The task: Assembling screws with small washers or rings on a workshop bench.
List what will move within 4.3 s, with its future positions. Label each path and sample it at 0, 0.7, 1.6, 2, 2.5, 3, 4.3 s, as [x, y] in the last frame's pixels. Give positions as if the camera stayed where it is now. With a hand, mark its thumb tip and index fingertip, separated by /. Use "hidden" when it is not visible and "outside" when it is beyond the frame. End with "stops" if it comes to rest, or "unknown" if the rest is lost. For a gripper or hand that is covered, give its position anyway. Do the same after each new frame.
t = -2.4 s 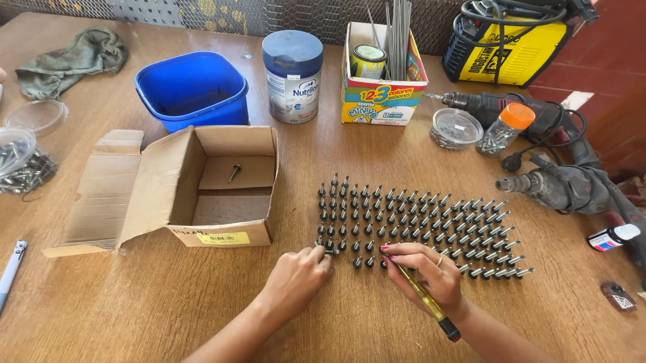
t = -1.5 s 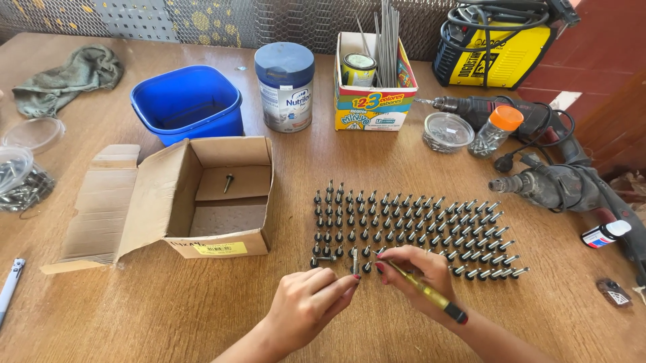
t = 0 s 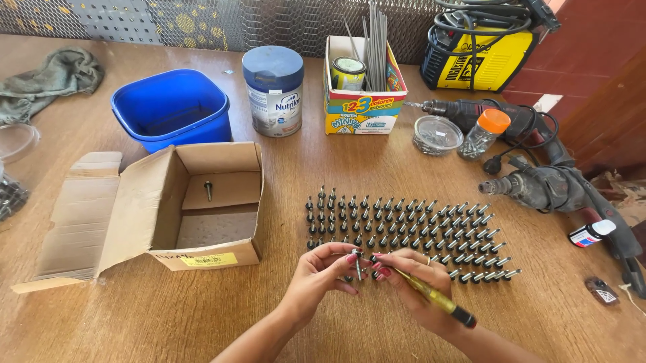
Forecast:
yellow screwdriver with black and red cap: [429, 293] [430, 275] [427, 287] [427, 289] stops
metal screw with black washer: [358, 265] [364, 273] [361, 277] stops
left hand: [353, 258]/[358, 252] [358, 268]/[363, 266] [361, 274]/[369, 266] [361, 271]/[368, 280] [362, 273]/[370, 279] stops
right hand: [383, 273]/[377, 256] [383, 270]/[380, 263] [379, 276]/[380, 274] stops

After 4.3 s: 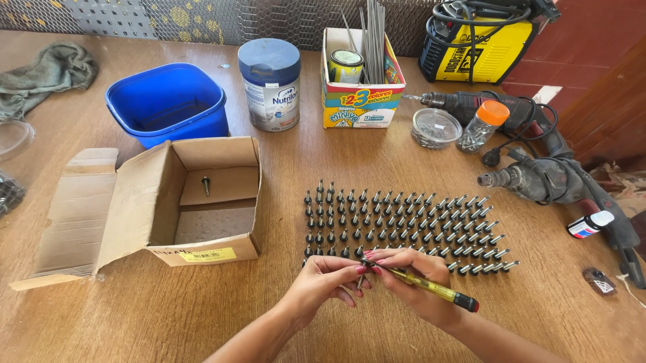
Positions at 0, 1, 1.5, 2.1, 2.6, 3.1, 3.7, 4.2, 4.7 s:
left hand: [363, 270]/[371, 270] [362, 267]/[375, 274] [366, 272]/[372, 274] [363, 268]/[373, 273] [363, 270]/[372, 271] [367, 276]/[365, 275] [363, 271]/[374, 277] [372, 282]/[370, 282] [366, 272]/[375, 275]

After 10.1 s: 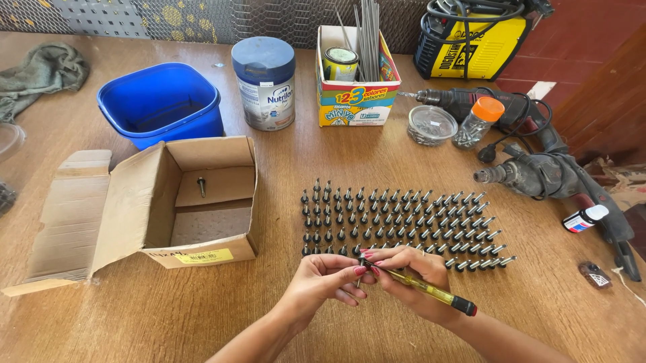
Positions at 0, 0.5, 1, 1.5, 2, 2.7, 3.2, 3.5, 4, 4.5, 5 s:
left hand: [363, 270]/[369, 268] [366, 277]/[366, 277] [364, 273]/[375, 275] [368, 275]/[371, 279] [366, 274]/[372, 283] [363, 270]/[379, 282] [369, 282]/[364, 285] [367, 278]/[371, 282] [365, 276]/[377, 281] [370, 281]/[368, 285] [368, 277]/[369, 282]

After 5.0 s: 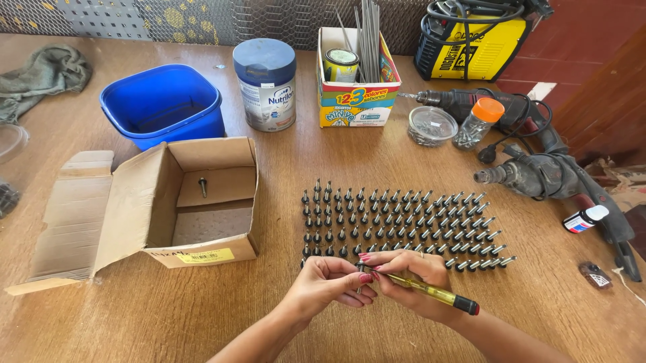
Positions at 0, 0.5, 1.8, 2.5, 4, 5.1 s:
yellow screwdriver with black and red cap: [429, 290] [432, 289] [432, 287] [433, 287] [416, 293] [425, 284]
metal screw with black washer: [360, 276] [363, 275] [364, 274] [365, 276] [209, 169] [209, 169]
metal screw with black washer: [303, 263] [303, 263] [303, 263] [303, 263] hidden [353, 243]
left hand: [368, 277]/[369, 282] [366, 275]/[377, 281] [368, 276]/[380, 282] [366, 278]/[377, 290] [319, 259]/[299, 253] [349, 244]/[349, 238]
right hand: [377, 281]/[381, 275] [381, 279]/[383, 274] [380, 275]/[384, 273] [384, 267]/[389, 266] [377, 263]/[380, 256] [378, 264]/[374, 248]

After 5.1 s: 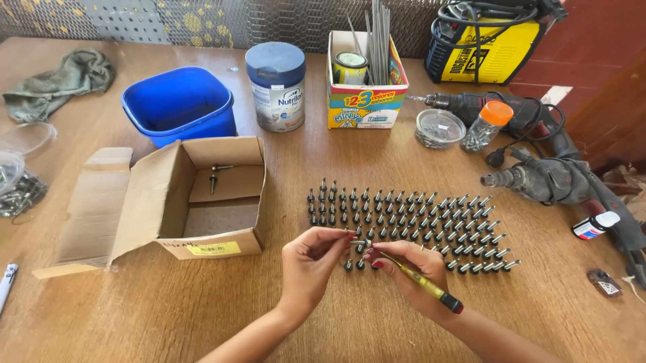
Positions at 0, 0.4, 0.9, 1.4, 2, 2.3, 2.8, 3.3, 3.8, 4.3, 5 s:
yellow screwdriver with black and red cap: [422, 282] [411, 286] [420, 278] [424, 267] [422, 284] stops
metal screw with black washer: [352, 240] [362, 252] [357, 264] [357, 269] stops
left hand: [349, 242]/[349, 236] [364, 266]/[364, 257] [358, 265]/[360, 261] [359, 265]/[366, 266] [359, 264]/[363, 270] [359, 264]/[360, 270] [360, 265]/[361, 271] [362, 267]/[360, 271] [362, 267]/[359, 271] [361, 267]/[370, 273] [360, 267]/[368, 270]
right hand: [377, 262]/[373, 247] [371, 263]/[367, 251] [379, 257]/[373, 242] [376, 266]/[374, 255] [373, 274]/[380, 269] stops

